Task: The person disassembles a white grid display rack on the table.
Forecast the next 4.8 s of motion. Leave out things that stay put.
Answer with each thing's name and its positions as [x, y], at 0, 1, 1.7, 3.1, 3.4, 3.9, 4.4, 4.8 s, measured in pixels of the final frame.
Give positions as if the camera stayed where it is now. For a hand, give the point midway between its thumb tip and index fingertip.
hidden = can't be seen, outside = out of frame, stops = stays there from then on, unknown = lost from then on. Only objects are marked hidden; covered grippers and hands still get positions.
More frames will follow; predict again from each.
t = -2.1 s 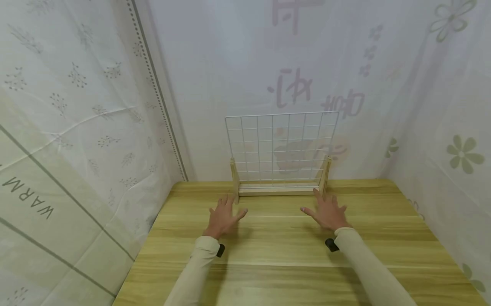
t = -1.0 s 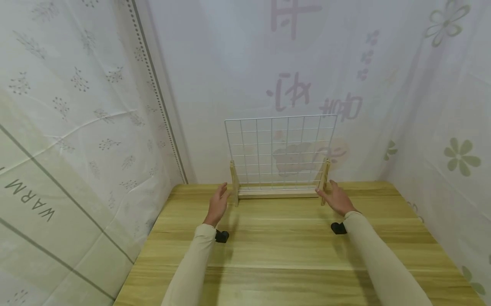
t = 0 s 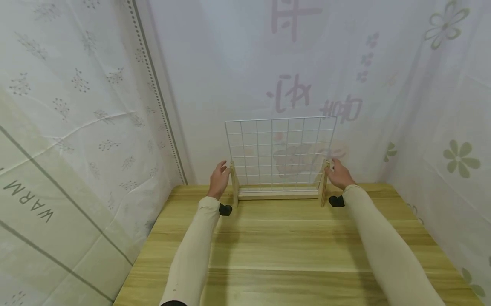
white wire grid panel: [280, 155] [278, 160] [275, 166] [264, 174] [263, 176] stops
wooden rack stand: [278, 193] [278, 198] [275, 203] [269, 210] [268, 212] stops
left hand: [223, 164] [225, 170] [222, 182] [216, 203] [216, 206] [216, 210] stops
right hand: [325, 162] [323, 165] [320, 165] [309, 165] [307, 165] [305, 166] [303, 170] [289, 175]

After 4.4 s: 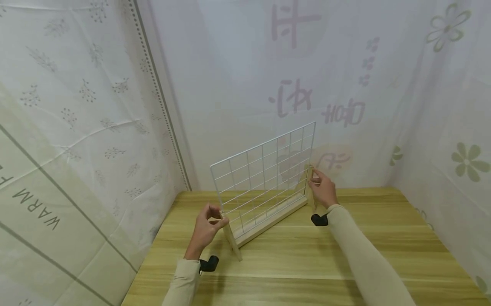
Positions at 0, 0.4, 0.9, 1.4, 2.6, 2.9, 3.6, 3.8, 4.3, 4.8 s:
white wire grid panel: [265, 184] [265, 184] [265, 184] [265, 184] [264, 184] [264, 183] [259, 158] [260, 153] [259, 140] [272, 155]
right hand: [307, 175] [292, 179] [281, 183] [277, 184] [276, 182] [275, 181] [276, 160] [277, 155] [282, 141] [295, 152]

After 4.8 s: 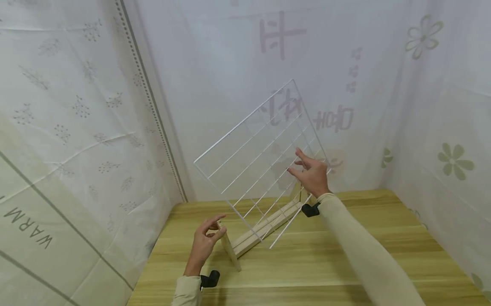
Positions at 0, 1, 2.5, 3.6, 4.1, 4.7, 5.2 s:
white wire grid panel: [265, 162] [297, 194] [323, 221] [331, 230] [332, 236] [334, 240] [335, 243]
left hand: [220, 224] [220, 224] [222, 235] [225, 245] [230, 251] [236, 255] [241, 258]
right hand: [288, 158] [314, 181] [330, 204] [335, 211] [336, 217] [337, 223] [336, 226]

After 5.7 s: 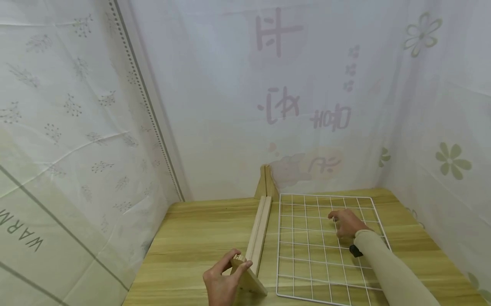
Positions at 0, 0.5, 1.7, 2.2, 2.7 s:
left hand: [240, 260] [242, 261] [255, 264] [256, 263] [261, 265]

